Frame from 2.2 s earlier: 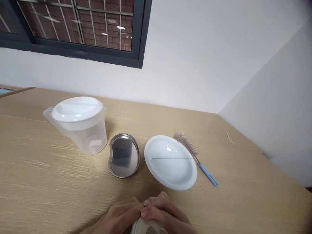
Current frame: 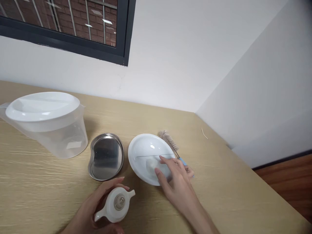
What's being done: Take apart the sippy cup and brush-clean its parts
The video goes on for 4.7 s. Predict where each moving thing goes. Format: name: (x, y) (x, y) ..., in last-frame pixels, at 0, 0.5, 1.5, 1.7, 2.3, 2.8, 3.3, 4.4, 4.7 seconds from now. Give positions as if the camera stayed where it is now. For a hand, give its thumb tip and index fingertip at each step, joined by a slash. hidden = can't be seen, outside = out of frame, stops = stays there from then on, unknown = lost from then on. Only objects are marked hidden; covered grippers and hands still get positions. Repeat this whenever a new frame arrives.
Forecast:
clear sippy cup body with white handles: (115, 207) (117, 209) (109, 204) (109, 203) (107, 207) (108, 209) (107, 206) (116, 189) (116, 190)
white screw collar: (118, 203) (120, 206) (110, 204) (111, 200) (109, 204) (105, 212) (104, 212) (146, 147) (166, 152)
clear silicone nipple: (120, 201) (122, 204) (112, 200) (114, 197) (112, 200) (109, 206) (108, 207) (157, 143) (178, 149)
thin weighted straw: hidden hidden hidden hidden hidden hidden hidden (130, 164) (151, 167)
left hand: (127, 232)/(122, 182) outside/(125, 186) (112, 221)/(122, 186) (110, 218)/(122, 185) (114, 224)/(118, 202) outside/(121, 201) (113, 230)/(121, 193) (120, 212)/(114, 169) (113, 184)/(111, 155)
right hand: (158, 170)/(159, 159) (162, 187)/(160, 177) (95, 228)/(114, 193) (101, 216)/(113, 192) (105, 222)/(106, 195) (109, 230)/(92, 204) (109, 225)/(88, 201) (145, 152)/(142, 133) (173, 149)/(161, 140)

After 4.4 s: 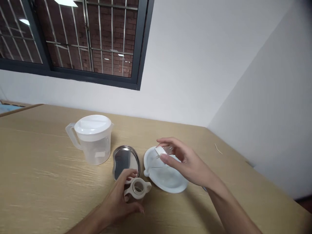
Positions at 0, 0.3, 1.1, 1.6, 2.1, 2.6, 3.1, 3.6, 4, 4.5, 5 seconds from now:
white screw collar: (161, 153) (176, 157) (201, 168) (212, 157) (208, 160) (201, 162) (181, 164) (171, 158) (171, 162) stops
clear silicone nipple: (169, 150) (184, 155) (201, 167) (214, 157) (210, 160) (200, 164) (190, 169) (177, 160) (178, 163) stops
thin weighted straw: (152, 163) (166, 167) (189, 169) (171, 151) (169, 145) (166, 170) hidden hidden hidden hidden hidden
left hand: (142, 211)/(135, 173) (139, 180)/(136, 158) (190, 172)/(180, 178) (172, 158)/(165, 166) (173, 150)/(161, 156) (174, 154)/(165, 153) (179, 172)/(183, 160) (173, 166)/(172, 152) (170, 167)/(173, 156) (172, 167)/(171, 159) (174, 170)/(172, 158)
right hand: (161, 155)/(158, 143) (180, 154)/(172, 149) (211, 160)/(193, 159) (221, 153)/(206, 154) (218, 153)/(203, 156) (204, 155)/(196, 152) (181, 171)/(186, 156) (191, 166)/(190, 165) (186, 167)/(185, 166) (185, 166)/(183, 168) (187, 169)/(187, 165)

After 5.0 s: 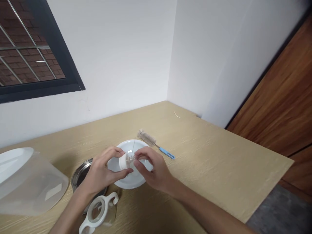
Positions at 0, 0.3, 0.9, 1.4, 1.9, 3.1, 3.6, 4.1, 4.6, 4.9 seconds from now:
white screw collar: (123, 162) (126, 165) (127, 168) (127, 169) (127, 168) (132, 163) (131, 159) (134, 158) (138, 153) (140, 152)
clear silicone nipple: (130, 158) (132, 163) (133, 166) (134, 166) (134, 165) (124, 164) (123, 160) (128, 157) (124, 154) (118, 156)
left hand: (128, 168)/(122, 158) (129, 172)/(124, 162) (130, 179)/(124, 166) (131, 181)/(125, 168) (131, 181)/(124, 167) (134, 176)/(130, 158) (133, 168)/(130, 154) (129, 163)/(129, 152) (123, 160)/(122, 149) (119, 159)/(118, 150)
right hand: (136, 162)/(136, 157) (137, 169)/(137, 162) (136, 173)/(138, 165) (136, 172)/(137, 165) (135, 172)/(136, 164) (135, 163)/(131, 161) (133, 163)/(132, 157) (136, 156)/(136, 155) (142, 149)/(142, 147) (145, 148)/(144, 146)

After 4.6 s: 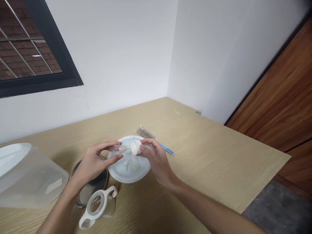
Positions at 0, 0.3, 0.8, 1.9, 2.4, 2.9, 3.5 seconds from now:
white screw collar: (136, 148) (138, 146) (138, 146) (138, 157) stops
clear silicone nipple: (122, 150) (117, 152) (120, 163) stops
left hand: (122, 155)/(121, 145) (118, 154)/(117, 146) (116, 149)/(117, 150) (114, 149)/(113, 157) (115, 150)/(114, 157) (114, 150)/(114, 157) (91, 155)/(93, 173)
right hand: (141, 145)/(141, 143) (143, 143)/(143, 142) (143, 143)/(143, 142) (140, 152)/(136, 152) (139, 156)/(138, 153) (147, 153)/(142, 152) (146, 140)/(146, 146)

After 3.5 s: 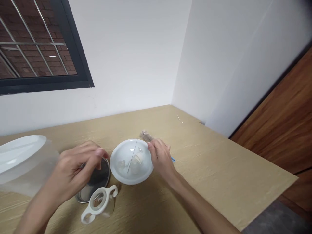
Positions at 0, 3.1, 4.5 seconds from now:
clear plastic pitcher with white lid: (30, 165) (44, 213) hidden
left hand: (102, 152)/(101, 170) (8, 205)/outside unknown
right hand: (150, 144)/(149, 151) (185, 131)/(186, 130) (183, 132)/(184, 130)

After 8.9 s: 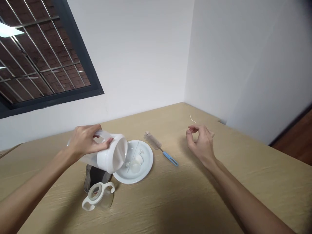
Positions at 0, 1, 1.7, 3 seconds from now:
clear plastic pitcher with white lid: (103, 152) (102, 154) (103, 145) (121, 143)
left hand: (110, 138)/(97, 139) (112, 135)/(102, 136) (112, 131)/(98, 133) (130, 132)/(117, 132)
right hand: (188, 131)/(189, 128) (189, 131)/(192, 141) (184, 134)/(192, 144) (182, 135)/(189, 145)

